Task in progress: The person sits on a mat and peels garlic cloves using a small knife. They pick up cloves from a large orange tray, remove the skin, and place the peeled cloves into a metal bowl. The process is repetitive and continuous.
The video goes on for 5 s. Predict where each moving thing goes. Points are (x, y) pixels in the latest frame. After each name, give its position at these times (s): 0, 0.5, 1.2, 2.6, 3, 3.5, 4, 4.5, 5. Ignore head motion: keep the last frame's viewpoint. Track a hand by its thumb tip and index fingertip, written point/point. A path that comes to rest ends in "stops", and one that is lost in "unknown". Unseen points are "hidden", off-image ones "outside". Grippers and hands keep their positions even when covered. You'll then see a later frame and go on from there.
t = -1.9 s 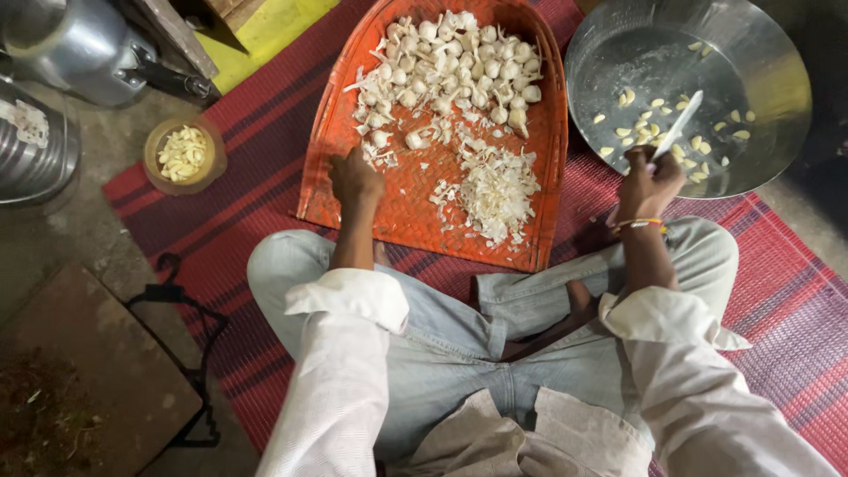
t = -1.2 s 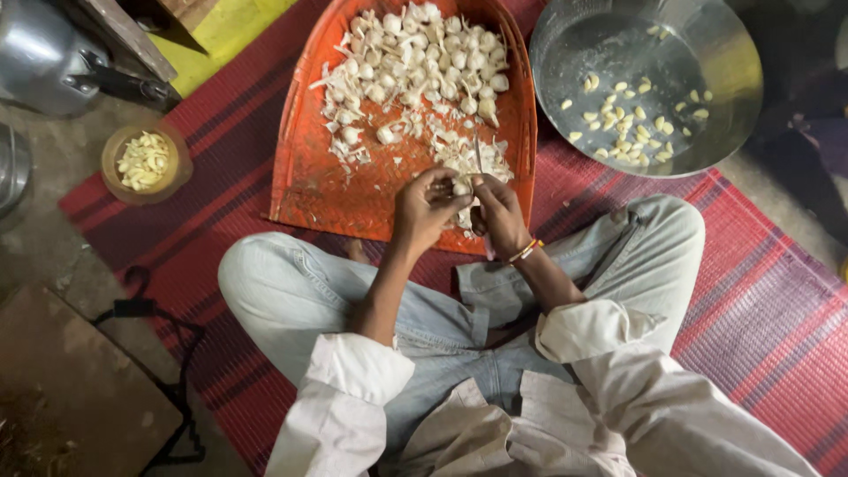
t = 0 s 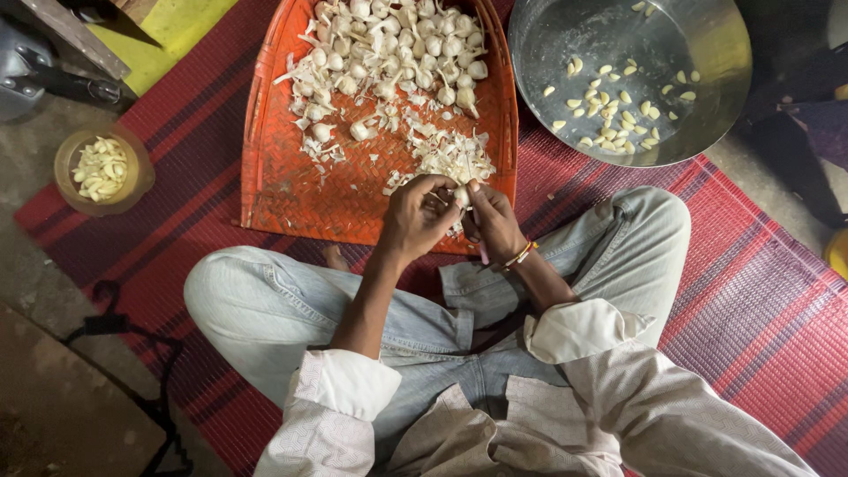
small knife with pink handle: (478, 212) (474, 206) (483, 209) (500, 185) (488, 185) (499, 191) (555, 159) (634, 79) (470, 148)
partial white garlic bulb: (458, 197) (459, 202) (473, 204) (452, 199) (458, 198) (459, 207) (452, 184) (433, 168) (435, 168)
left hand: (458, 204)/(455, 190) (466, 213)/(458, 210) (472, 196)/(473, 198) (461, 203)/(461, 199) (465, 209)/(458, 190) (474, 217)/(464, 197) (456, 198)/(458, 170) (415, 168)/(434, 146) (412, 163)/(431, 161)
right hand: (475, 185)/(461, 205) (470, 188)/(457, 213) (487, 181)/(468, 209) (481, 192)/(484, 191) (484, 184)/(477, 197) (472, 193)/(474, 203) (538, 150)/(534, 167) (621, 101)/(630, 100) (469, 175)/(474, 171)

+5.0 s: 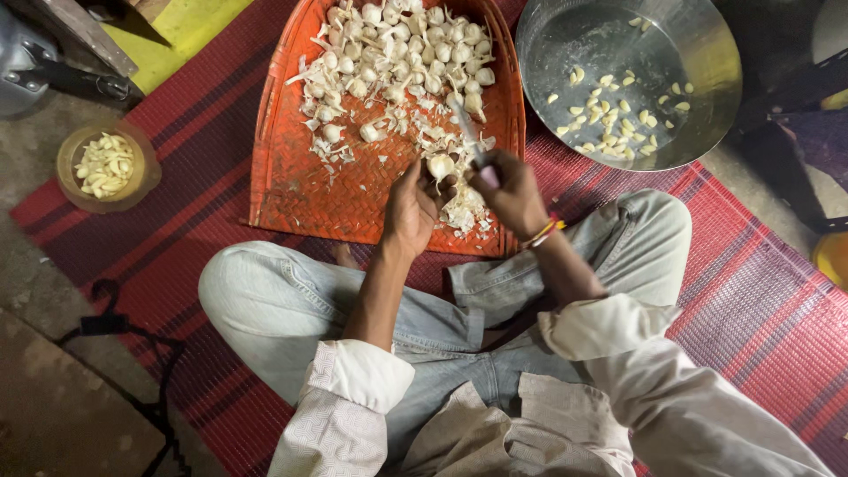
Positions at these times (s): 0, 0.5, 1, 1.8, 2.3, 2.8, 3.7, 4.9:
small knife with pink handle: (476, 148) (465, 160) (499, 161) (469, 162) (474, 158) (486, 148) (458, 189) (482, 199)
partial white garlic bulb: (441, 167) (435, 164) (440, 164) (448, 165) (449, 163) (442, 162) hidden (444, 203)
left hand: (420, 162)/(437, 161) (424, 161)/(431, 154) (432, 164)/(438, 155) (445, 171)/(443, 148) (441, 168)/(444, 155) (439, 165)/(442, 156) (434, 190)/(442, 214) (430, 183)/(441, 218)
right hand: (475, 175)/(479, 171) (472, 176)/(466, 189) (473, 173)/(492, 191) (459, 178)/(482, 190) (460, 179)/(480, 189) (473, 169)/(480, 178) (450, 197)/(461, 208) (473, 188)/(459, 200)

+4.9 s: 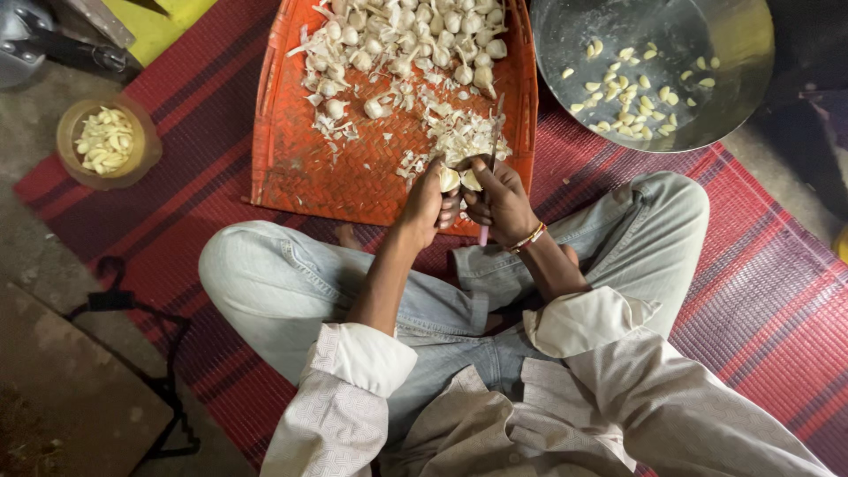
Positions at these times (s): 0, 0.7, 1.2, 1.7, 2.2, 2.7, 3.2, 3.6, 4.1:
small knife with pink handle: (490, 175) (489, 184) (499, 169) (503, 165) (503, 165) (504, 167) (504, 164) (508, 163) (514, 159)
partial white garlic bulb: (449, 179) (350, 157) (357, 164) stops
garlic clove: (470, 180) (469, 168) (477, 167) (471, 169) (474, 168) (476, 165) stops
left hand: (435, 157)/(446, 194) (358, 160)/(343, 156) (468, 166)/(463, 167) (468, 170)/(470, 167) (463, 170)/(460, 171) (466, 165)/(468, 162) (463, 175)/(467, 162) (443, 166)/(443, 155) (454, 163)/(457, 149)
right hand: (480, 163)/(466, 175) (485, 159)/(475, 159) (489, 151)/(487, 171) (481, 158)/(478, 171) (486, 156)/(479, 163) (488, 159)/(483, 165) (476, 167)/(474, 165) (487, 162)/(478, 160) (488, 166)/(486, 153)

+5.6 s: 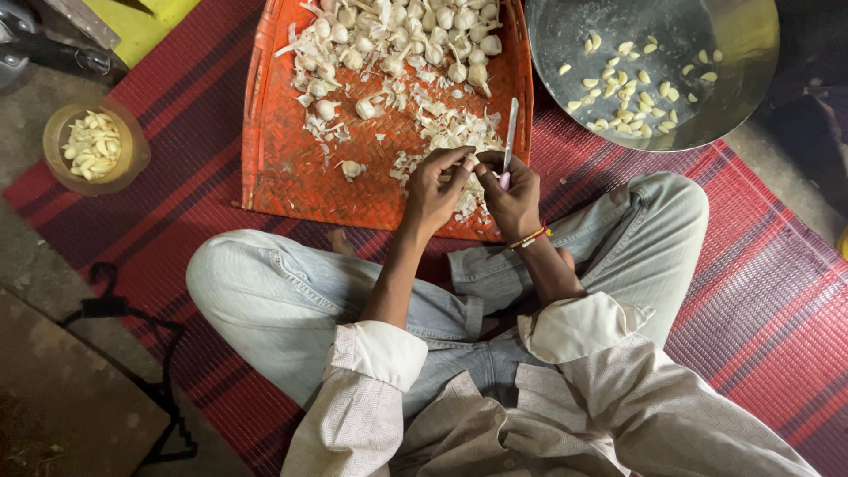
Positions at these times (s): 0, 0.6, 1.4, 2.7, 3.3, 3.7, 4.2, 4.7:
small knife with pink handle: (507, 156) (491, 161) (494, 170) (486, 177) (499, 178) stops
left hand: (470, 165)/(472, 150) (467, 188)/(463, 162) (476, 169)/(478, 166) (464, 160)/(467, 184) (464, 169)/(466, 183) (433, 159)/(445, 163) (462, 174)/(462, 163) (423, 162)/(420, 149)
right hand: (479, 167)/(478, 160) (469, 174)/(469, 172) (491, 161)/(482, 187) (476, 174)/(467, 199) (488, 160)/(486, 191) (485, 158)/(480, 190) (481, 161)/(481, 191) (492, 155)/(485, 178)

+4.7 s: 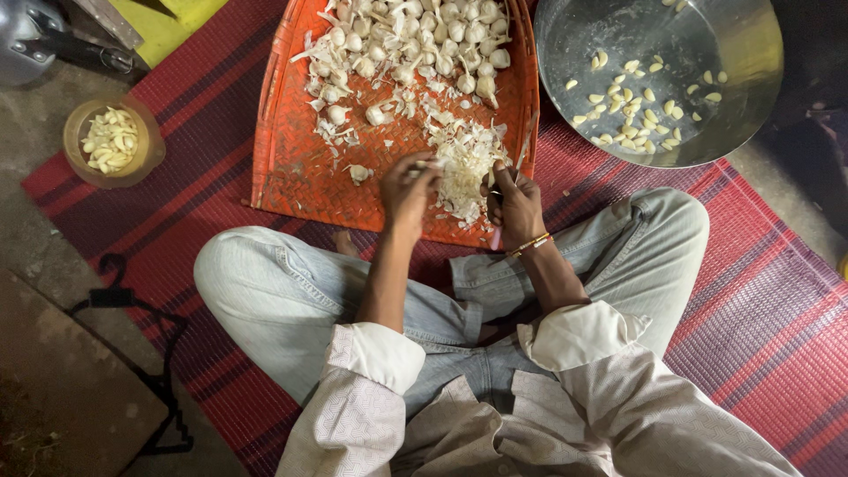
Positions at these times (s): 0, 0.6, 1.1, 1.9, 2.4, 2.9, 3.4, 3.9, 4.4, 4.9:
small knife with pink handle: (510, 180) (510, 181) (515, 172) (483, 161) (481, 164) (479, 164) (482, 164) (490, 164) (489, 164) (498, 161)
garlic clove: (492, 174) (482, 181) (484, 171) (473, 173) (472, 175) (472, 172) (472, 171) (480, 171) (476, 178) (456, 151)
left hand: (433, 167)/(430, 155) (380, 165)/(371, 144) (474, 182)/(473, 169) (463, 174)/(467, 163) (463, 171)/(469, 166) (465, 177)/(472, 168) (467, 181)/(471, 164) (478, 179)/(478, 164) (473, 180)/(472, 170) (451, 162)/(448, 152)
right hand: (501, 163)/(492, 185) (496, 170)/(488, 184) (497, 167)/(488, 171) (486, 171)/(478, 187) (481, 173)/(473, 188) (481, 174)/(469, 192) (484, 175)/(471, 198) (490, 170)/(479, 192) (487, 173)/(487, 192) (490, 170)/(491, 193)

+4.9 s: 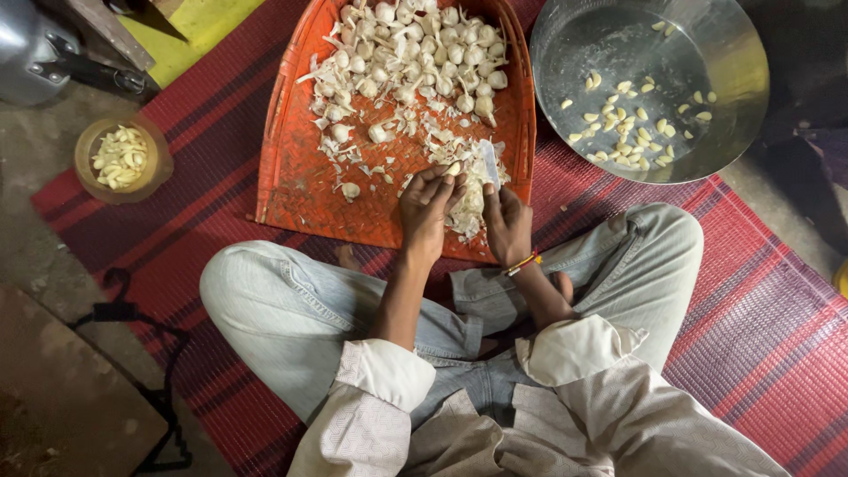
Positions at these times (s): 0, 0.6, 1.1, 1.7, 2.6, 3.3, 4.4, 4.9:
small knife with pink handle: (494, 179) (486, 170) (486, 177) (483, 176) (478, 184) (499, 160) (497, 174) (500, 185)
garlic clove: (453, 170) (469, 178) (474, 186) (474, 187) (454, 176) (458, 166) (480, 179) (485, 195)
left hand: (449, 180)/(446, 171) (457, 185)/(460, 174) (466, 190)/(468, 185) (470, 190)/(465, 188) (445, 179)/(442, 168) (456, 175)/(451, 159) (474, 192)/(474, 172) (476, 205)/(479, 189)
right hand: (487, 188)/(488, 210) (479, 187)/(480, 194) (485, 188)/(472, 198) (486, 185)/(479, 211) (480, 191)/(476, 214) (487, 179)/(493, 188) (485, 190)/(500, 198) (492, 195)/(509, 212)

